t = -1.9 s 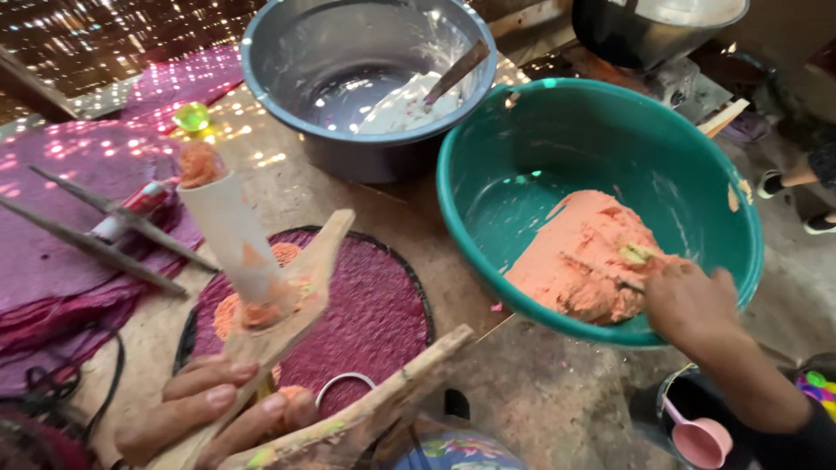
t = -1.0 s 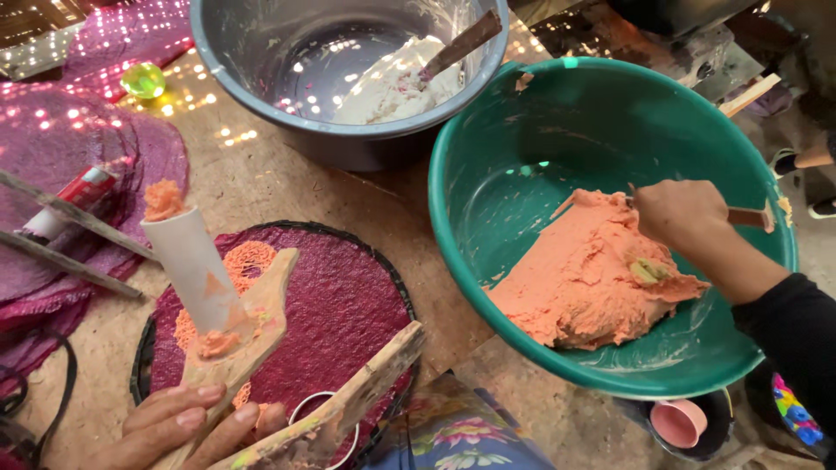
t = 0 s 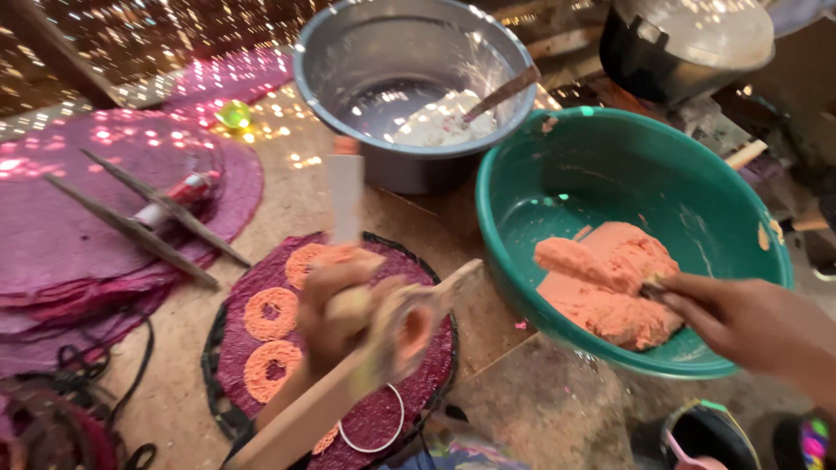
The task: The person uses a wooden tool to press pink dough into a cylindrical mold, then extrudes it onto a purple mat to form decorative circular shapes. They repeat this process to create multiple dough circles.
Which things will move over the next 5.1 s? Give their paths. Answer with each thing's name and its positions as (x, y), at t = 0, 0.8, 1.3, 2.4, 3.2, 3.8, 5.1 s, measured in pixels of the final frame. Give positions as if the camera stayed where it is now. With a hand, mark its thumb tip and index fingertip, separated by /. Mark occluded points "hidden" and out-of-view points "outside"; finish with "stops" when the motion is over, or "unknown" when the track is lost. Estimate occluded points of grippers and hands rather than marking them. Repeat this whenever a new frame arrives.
wooden press handle with white plunger: (342, 248) (297, 280) (297, 307) outside outside outside (502, 350)
wooden press handle with brass barrel: (398, 337) (404, 324) (375, 353) outside outside outside (420, 350)
wooden-handled knife: (647, 287) (571, 391) (538, 409) (718, 365) (718, 365) (718, 365) hidden
lump of pink dough: (611, 287) (655, 284) stops
left hand: (437, 330)/(424, 302) (434, 313)/(390, 287) (351, 357)/(357, 318) outside outside outside (96, 456)/(95, 336)
right hand: (669, 309)/(657, 295) (646, 452)/(613, 394) outside/(606, 450) outside/(572, 377) outside/(554, 436) outside/(420, 434) outside/(514, 399)

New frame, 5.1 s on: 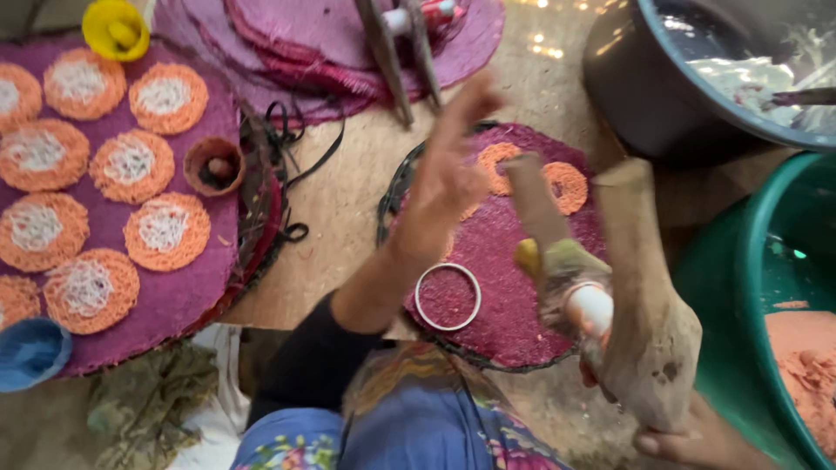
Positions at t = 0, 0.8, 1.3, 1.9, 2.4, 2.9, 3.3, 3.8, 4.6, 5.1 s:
wooden press handle with white plunger: (647, 320) (502, 268) (494, 271) (464, 253) (529, 280) (444, 251) (424, 186) (503, 116) (554, 152) (552, 163)
wooden press handle with brass barrel: (564, 274) (442, 281) (439, 280) (426, 265) (474, 280) (361, 248) (351, 196) (432, 115) (511, 155) (516, 171)
white ring mold: (448, 296) (448, 296) (448, 296) (448, 296) (448, 296) (449, 301) (490, 266) (501, 216) stops
small round woven tray with purple mat: (500, 245) (500, 245) (500, 245) (500, 245) (500, 245) (500, 245) (500, 245) (491, 213) (487, 232) (487, 232)
left hand: (475, 176)/(470, 91) (326, 193)/(355, 174) (342, 198)/(362, 191) (331, 177)/(341, 165) (356, 227)/(410, 178) (439, 293)/(421, 232) (426, 235)/(415, 197) (495, 147)/(492, 99) (453, 18)/(475, 43) (457, 59)/(469, 76)
right hand: (640, 442)/(623, 362) (589, 311)/(580, 320) (562, 303)/(553, 316) (523, 297)/(542, 311) (595, 333)/(595, 345) (432, 340)/(445, 274) (462, 276)/(502, 219) (596, 145)/(582, 127) (605, 198)/(581, 233) (595, 195)/(592, 249)

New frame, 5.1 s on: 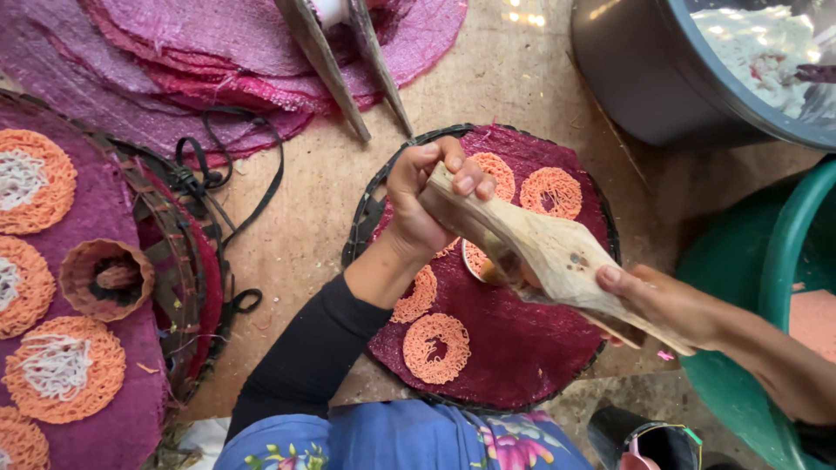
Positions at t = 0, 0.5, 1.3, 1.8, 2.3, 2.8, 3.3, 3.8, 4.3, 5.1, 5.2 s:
wooden press handle with white plunger: (555, 255) (536, 231) (522, 277) (370, 268) (393, 324) outside outside outside outside outside outside
wooden press handle with brass barrel: (512, 264) (510, 247) (449, 299) (332, 317) (343, 361) outside outside outside outside outside outside
white ring mold: (492, 253) (492, 253) (492, 253) (498, 267) (484, 311) stops
lump of pink dough: (815, 324) (815, 324) (815, 324) (815, 324) (815, 324) (815, 324) (815, 324) (815, 324) (768, 370) stops
left hand: (428, 146)/(447, 170) (412, 120)/(429, 153) (522, 315)/(534, 295) (421, 320)/(390, 269) (428, 349)/(421, 321) outside outside outside outside outside outside
right hand: (604, 270)/(600, 321) (576, 257)/(602, 295) (558, 327)/(558, 302) (489, 338)/(533, 259) (542, 460)/(584, 383) outside outside outside outside outside outside

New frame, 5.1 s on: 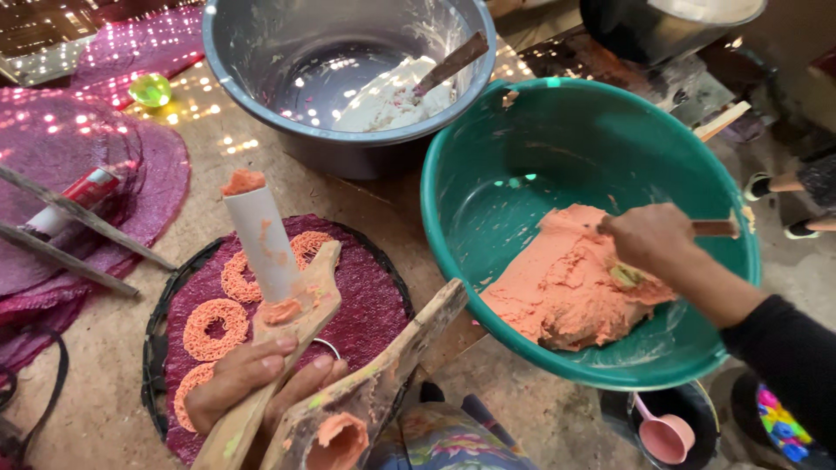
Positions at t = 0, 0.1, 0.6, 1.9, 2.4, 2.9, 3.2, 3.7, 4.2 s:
wooden press handle with white plunger: (285, 313) (287, 321) (248, 353) (1, 459) outside outside outside outside outside
wooden press handle with brass barrel: (346, 418) (342, 425) (310, 460) outside outside outside outside outside outside
wooden-handled knife: (660, 228) (635, 236) (631, 229) (423, 398) (406, 383) (634, 323) (619, 337) stops
left hand: (361, 397)/(319, 358) (363, 397)/(321, 359) (319, 413)/(267, 388) outside/(120, 464) outside outside outside outside outside
right hand: (620, 234)/(601, 230) (602, 247)/(591, 241) (600, 227)/(598, 235) outside outside/(375, 459) (592, 369)/(584, 341) outside outside/(343, 393) outside

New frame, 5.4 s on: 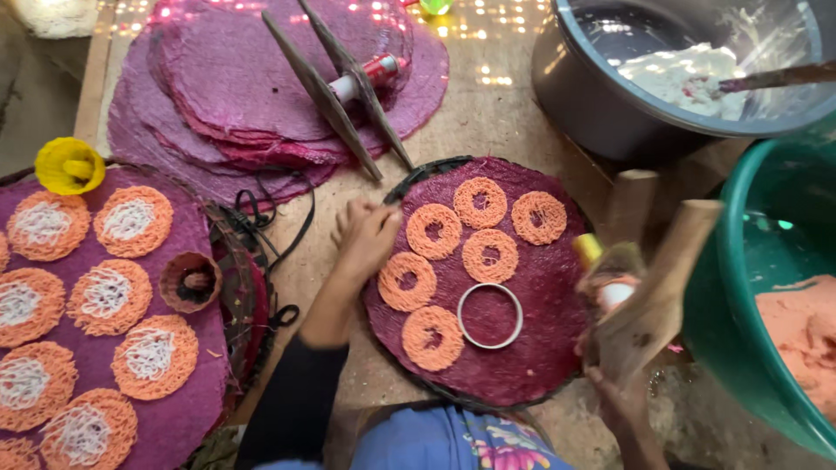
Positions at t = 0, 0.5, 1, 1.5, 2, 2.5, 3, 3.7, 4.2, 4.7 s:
wooden press handle with white plunger: (647, 307) (621, 311) (532, 293) (534, 313) (513, 295) (531, 324) (492, 306) (384, 290) (347, 297) (386, 310)
wooden press handle with brass barrel: (607, 277) (519, 293) (480, 294) (486, 313) (481, 304) (484, 321) (425, 314) (329, 319) (305, 335) (341, 347)
white ring mold: (490, 316) (490, 316) (490, 316) (490, 316) (490, 316) (490, 316) (486, 333) (482, 358) stops
small round woven tray with purple mat: (481, 281) (477, 280) (477, 280) (477, 280) (477, 280) (477, 280) (477, 280) (479, 300) (488, 338) (499, 311)
left hand: (392, 212)/(387, 212) (377, 162)/(484, 97) (391, 202)/(422, 202) (406, 225)/(420, 227) (397, 213)/(406, 211) (370, 238)/(426, 213) (490, 341)/(474, 295) (418, 332)/(397, 295) (397, 321)/(371, 287) (428, 347)/(409, 311)
right hand: (587, 370)/(594, 328) (661, 409)/(604, 344) (599, 315)/(586, 348) (589, 331)/(596, 364) (555, 320)/(581, 341) (589, 345)/(609, 375) (502, 366)/(525, 326) (530, 319)/(592, 262) (604, 293)/(577, 303) (575, 389)/(546, 399)

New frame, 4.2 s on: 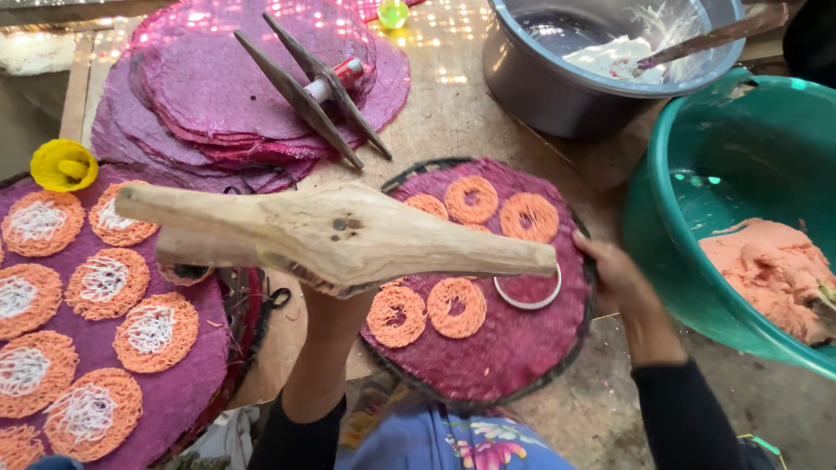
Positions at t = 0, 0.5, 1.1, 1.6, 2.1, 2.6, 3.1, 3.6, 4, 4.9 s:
wooden press handle with white plunger: (342, 235) (379, 241) (592, 256) (501, 260) (512, 268) (482, 258) (524, 281) (398, 265) (360, 285) (597, 301)
wooden press handle with brass barrel: (307, 272) (341, 277) (519, 253) (471, 279) (485, 286) (459, 277) (481, 295) (353, 303) (323, 331) (540, 320)
white ring mold: (528, 278) (528, 278) (528, 278) (528, 278) (528, 278) (528, 278) (528, 278) (456, 294) (422, 306) (416, 297)
small round woven tray with purple mat: (473, 281) (479, 257) (456, 242) stops
left hand: (389, 254)/(363, 223) (419, 272)/(399, 239) (450, 254)/(479, 160) (375, 208)/(398, 226) (390, 227)/(407, 240) (366, 220)/(384, 237) (423, 291)/(449, 263) (427, 297)/(417, 270) (397, 306)/(379, 282) (531, 305)/(534, 282)
right hand: (566, 218)/(546, 235) (556, 316)/(532, 333) (632, 324)/(584, 312) (545, 258)/(561, 305) (549, 264)/(584, 311) (524, 265)/(564, 292) (574, 290)/(606, 325) (482, 330)/(471, 273) (453, 335)/(431, 271) (607, 174)/(607, 121)

